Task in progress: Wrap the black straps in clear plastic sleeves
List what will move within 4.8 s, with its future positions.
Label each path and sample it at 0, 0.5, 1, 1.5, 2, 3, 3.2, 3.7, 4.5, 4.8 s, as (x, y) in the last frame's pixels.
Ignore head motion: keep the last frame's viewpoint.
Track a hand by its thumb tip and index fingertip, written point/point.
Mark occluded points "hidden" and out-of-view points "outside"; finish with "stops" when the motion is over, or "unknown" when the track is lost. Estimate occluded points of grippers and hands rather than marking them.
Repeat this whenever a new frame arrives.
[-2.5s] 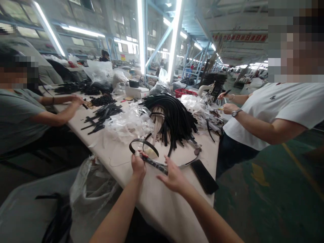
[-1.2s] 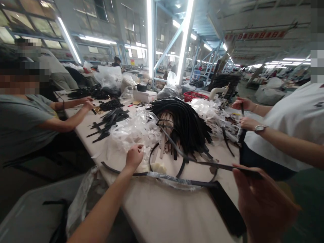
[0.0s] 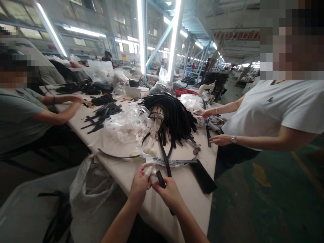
black strap: (171, 206) (173, 198) (164, 201) (172, 204) (173, 204) (172, 199) (173, 200) (173, 200) (171, 200) (174, 203)
clear plastic sleeve: (151, 170) (150, 161) (149, 154) (149, 157) (148, 152) (146, 165) (148, 165) (148, 166) (150, 164) (146, 162)
right hand: (153, 185)/(152, 187) (162, 195)/(161, 202) (147, 170)/(149, 172) (155, 175)/(157, 176) (155, 178)/(156, 179) (158, 177)/(155, 185) (154, 178)/(152, 186) (156, 179)/(152, 186) (157, 180)/(154, 189) (159, 186)/(157, 197)

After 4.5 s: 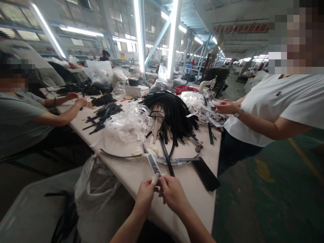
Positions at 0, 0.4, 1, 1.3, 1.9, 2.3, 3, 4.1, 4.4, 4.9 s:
black strap: (175, 199) (178, 201) (182, 208) (179, 210) (170, 194) (168, 195) (176, 200) (178, 203) (178, 196) (170, 192)
clear plastic sleeve: (152, 163) (148, 161) (146, 160) (145, 164) (156, 160) (156, 160) (162, 161) (165, 167) (171, 170) (167, 182)
left hand: (159, 174)/(162, 178) (158, 179)/(162, 180) (154, 181)/(157, 181) (157, 189)/(159, 200) (165, 177)/(171, 181) (165, 178)/(170, 183) (175, 188)/(180, 192) (161, 158)/(167, 159) (173, 165)/(175, 167) (168, 168)/(170, 172)
right hand: (160, 179)/(158, 188) (163, 185)/(161, 196) (166, 194)/(165, 206) (167, 201)/(167, 213) (167, 190)/(167, 201) (167, 193)/(165, 205) (177, 203)/(173, 213) (179, 203)/(175, 212) (178, 198)/(174, 206) (161, 134)/(161, 140)

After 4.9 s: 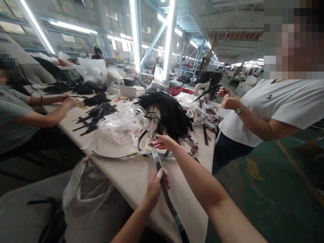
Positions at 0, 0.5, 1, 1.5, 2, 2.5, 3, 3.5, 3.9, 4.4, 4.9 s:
black strap: (166, 194) (163, 191) (165, 179) (161, 173) (154, 155) (146, 150) (144, 154) stops
clear plastic sleeve: (163, 184) (160, 183) (164, 180) (163, 181) (162, 155) (159, 148) (161, 153) stops
black strap: hidden hidden hidden hidden hidden hidden (164, 116) (195, 161) (158, 167) (160, 161) hidden
clear plastic sleeve: hidden hidden hidden hidden hidden hidden hidden hidden (140, 125) (150, 117) (150, 163)
left hand: (164, 170)/(166, 174) (161, 171)/(163, 175) (155, 141)/(156, 144) (159, 160)/(160, 160) (150, 152)/(152, 154) (152, 162)/(154, 153) (150, 165)/(154, 153) (151, 163)/(154, 153) (144, 128)/(142, 126) (150, 117)/(149, 117) (153, 163)/(148, 163)

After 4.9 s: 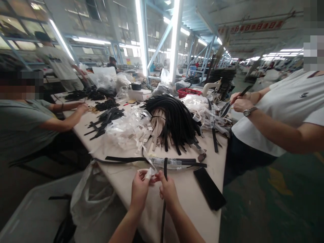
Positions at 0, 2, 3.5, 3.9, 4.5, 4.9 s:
black strap: hidden (174, 201) (169, 228) (172, 232) (171, 240) outside
clear plastic sleeve: (151, 172) (157, 156) (151, 175) (152, 179) (154, 181) (157, 181)
left hand: (153, 173)/(149, 172) (146, 135)/(145, 137) (154, 181)/(154, 182) (158, 181)/(159, 183) (157, 179)/(159, 180) unknown

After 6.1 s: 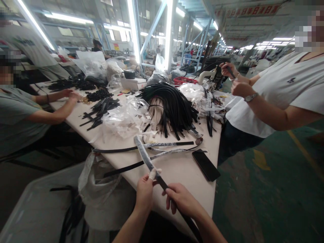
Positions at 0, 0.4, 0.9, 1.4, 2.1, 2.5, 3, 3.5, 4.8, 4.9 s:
black strap: (170, 192) (169, 188) (175, 180) (179, 182) (176, 181) (172, 179) (169, 169) (168, 174) (162, 150) (162, 149)
clear plastic sleeve: (144, 155) (147, 157) (155, 150) (159, 158) (160, 158) (159, 160) (164, 163) (168, 174) (161, 150) (157, 147)
left hand: (158, 172)/(162, 173) (161, 168)/(167, 168) (171, 162)/(176, 169) (181, 176)/(186, 182) (170, 165)/(174, 165) (173, 171)/(173, 171) (152, 156)/(157, 155) (146, 126)/(148, 128) (161, 159)/(161, 152) (169, 161)/(174, 155)
right hand: (165, 187)/(163, 197) (169, 186)/(167, 196) (179, 186)/(176, 198) (183, 188)/(182, 199) (179, 184)/(178, 193) (182, 186)/(179, 191) (160, 158)/(159, 163) (153, 131)/(151, 132) (175, 162)/(171, 163) (173, 159)/(170, 156)

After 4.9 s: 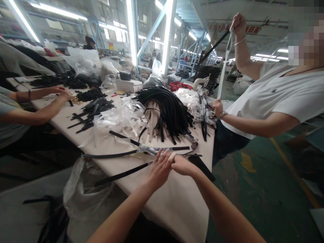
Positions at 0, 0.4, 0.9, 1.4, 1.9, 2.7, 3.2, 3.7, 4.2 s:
black strap in clear sleeve: (144, 165) (144, 165) (148, 147) (156, 151) (156, 157) stops
black strap: (136, 152) (139, 154) (144, 150) (153, 150) stops
clear plastic sleeve: (159, 149) (164, 151) (162, 148) (171, 151) (169, 148) stops
black strap: (159, 155) (151, 154) (151, 149) (157, 153) (162, 155) stops
clear plastic sleeve: (154, 153) (164, 153) (163, 151) (172, 154) stops
black strap: hidden hidden hidden hidden (167, 134) hidden hidden (170, 211) (173, 224)
clear plastic sleeve: hidden hidden hidden hidden hidden (140, 129) (146, 136) (152, 163) (147, 159)
left hand: (168, 168)/(173, 162) (155, 160)/(160, 151) (139, 154)/(148, 146) (128, 153)/(134, 150) (143, 146)/(144, 141) (141, 129)/(138, 131) (150, 139)/(150, 139) (157, 169)/(158, 170) (156, 164)/(155, 166)
right hand: (171, 166)/(168, 162) (180, 159)/(180, 145) (180, 151)/(176, 147) (188, 157)/(187, 152) (172, 139)/(173, 138) unknown

